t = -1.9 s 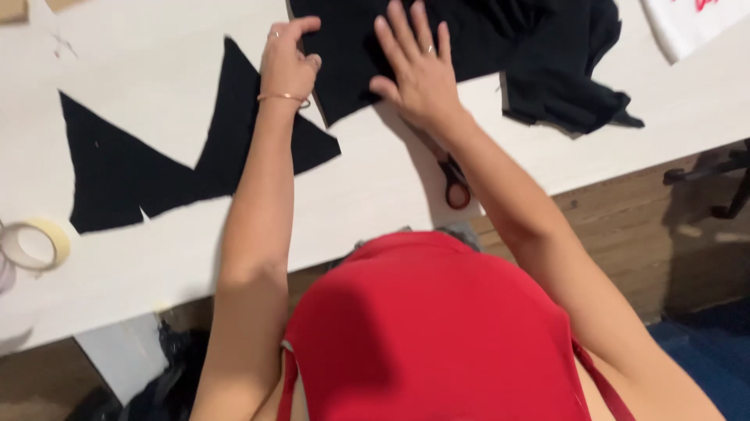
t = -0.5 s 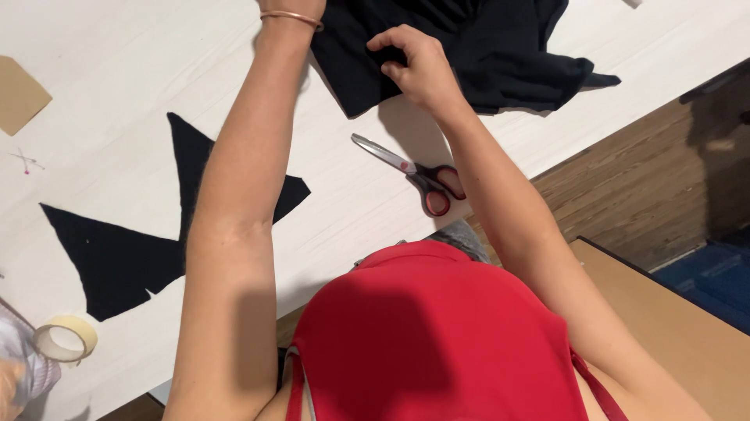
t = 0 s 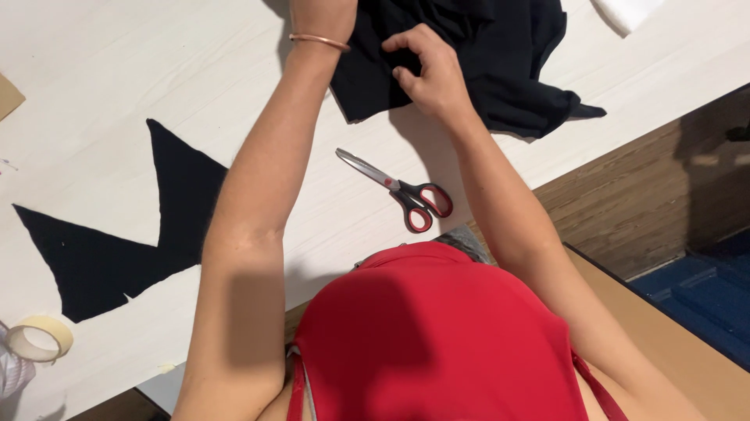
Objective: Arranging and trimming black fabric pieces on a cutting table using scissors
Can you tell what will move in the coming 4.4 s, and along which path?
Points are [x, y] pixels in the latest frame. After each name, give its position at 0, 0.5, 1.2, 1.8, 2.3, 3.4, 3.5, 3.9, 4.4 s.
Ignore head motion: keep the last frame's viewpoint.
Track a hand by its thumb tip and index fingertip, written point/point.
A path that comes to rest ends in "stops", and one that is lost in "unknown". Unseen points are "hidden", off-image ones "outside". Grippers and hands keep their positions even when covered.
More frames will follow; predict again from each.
large black fabric: [469, 49] [480, 48] [455, 55] [417, 57] [395, 71] [387, 64] [379, 60] [385, 60] [377, 56]
right hand: [401, 75]/[388, 47] [414, 71]/[410, 42] [380, 86]/[363, 52] [301, 140]/[276, 135] [299, 111]/[284, 59] [272, 89]/[253, 81] [249, 115]/[226, 75] [285, 76]/[262, 70] [297, 170]/[306, 164]

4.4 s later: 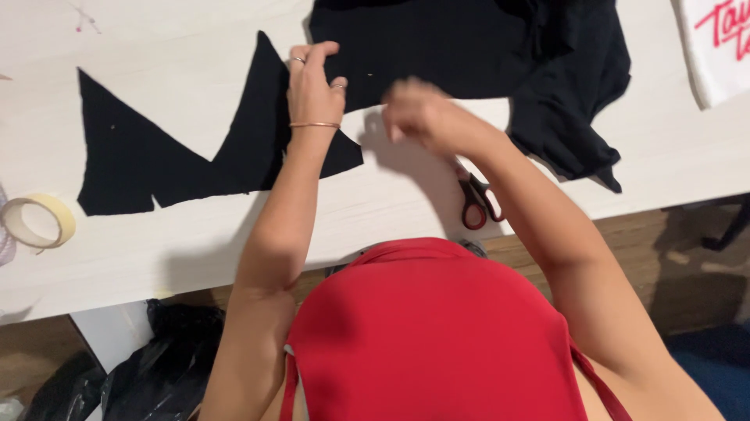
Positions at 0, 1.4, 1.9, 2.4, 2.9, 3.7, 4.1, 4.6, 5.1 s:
large black fabric: [492, 53] [488, 48] [460, 40] [498, 49] [507, 54] [512, 64] [524, 69] [531, 61] [525, 69]
left hand: [338, 83]/[338, 52] [345, 82]/[310, 39] [338, 100]/[312, 64] [352, 81]/[325, 62] [337, 81]/[327, 2] [438, 68]/outside [455, 57]/outside [429, 72]/outside [467, 58]/[479, 4]
right hand: [393, 128]/[394, 128] [392, 38]/[383, 28] unknown

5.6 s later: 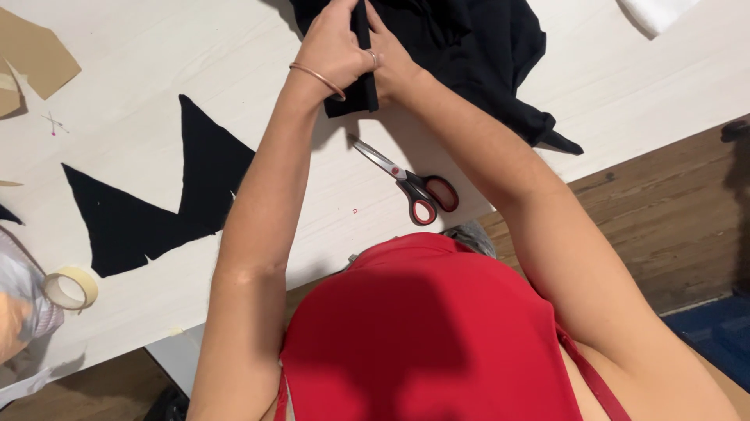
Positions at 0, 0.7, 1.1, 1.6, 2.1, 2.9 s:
large black fabric: [443, 49] [440, 48] [443, 49] [440, 59] [443, 64] [429, 66]
left hand: [379, 60]/[367, 24] [397, 54]/[391, 2] [401, 50]/[387, 9] [403, 55]/[391, 31] [391, 26]/[387, 48] [354, 82]/[362, 59]
right hand: [331, 67]/[331, 51] [335, 77]/[332, 33] [341, 104]/[345, 33] [450, 147]/[438, 142] [402, 66]/[392, 53] [416, 50]/[382, 21]

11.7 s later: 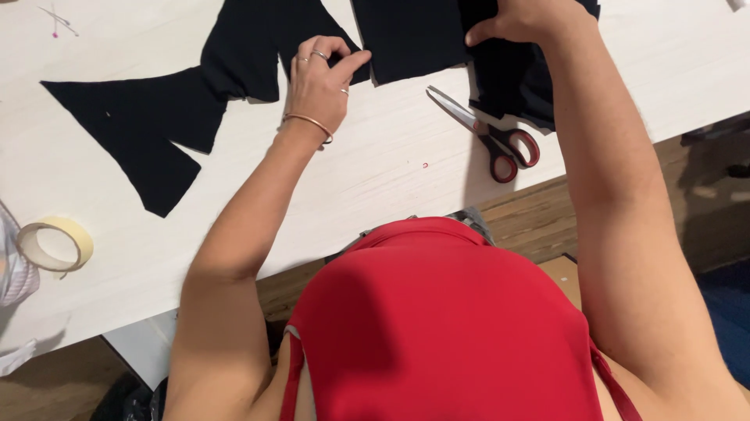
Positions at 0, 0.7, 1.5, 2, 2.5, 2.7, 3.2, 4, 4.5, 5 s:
black two-peaked fabric cutout: [213, 84] [214, 99] [218, 100] [221, 102] [229, 105] stops
scissors with red and black handles: [479, 126] [479, 126] [479, 126] [479, 126] [479, 126] [479, 126] [486, 134] [444, 101] [442, 91] [444, 89]
left hand: [336, 78]/[365, 55] [316, 57]/[313, 18] [342, 71]/[314, 7] [347, 67]/[320, 6] [434, 82]/[452, 47] [423, 82]/[456, 51] [385, 123]/[406, 115] [431, 94]/[423, 58] stops

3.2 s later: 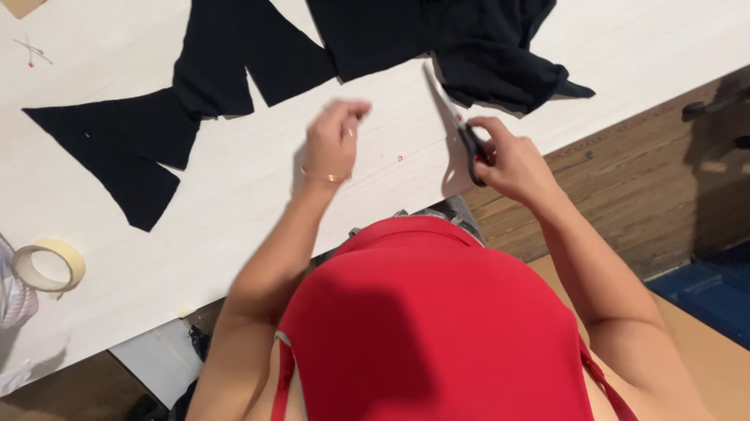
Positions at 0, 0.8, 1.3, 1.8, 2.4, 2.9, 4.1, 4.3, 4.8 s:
large black fabric: [439, 29] [433, 30] [433, 31] [433, 29] [434, 29] [434, 31] outside stops
scissors with red and black handles: [458, 119] [409, 89] [403, 78] [406, 76] [407, 76] [405, 71] [430, 45] stops
left hand: [351, 115]/[370, 106] [394, 83]/[385, 48] [396, 83]/[384, 45] [395, 85]/[387, 47] [393, 87]/[387, 49] [395, 89]/[388, 51] [389, 84]/[380, 57] stops
right hand: [472, 163]/[471, 123] [411, 127]/[412, 99] [405, 117]/[408, 92] [404, 111]/[409, 89] [405, 109]/[411, 88] [403, 108]/[410, 86] [475, 57]/[443, 46] [475, 58]/[441, 46] [470, 64]/[440, 51]

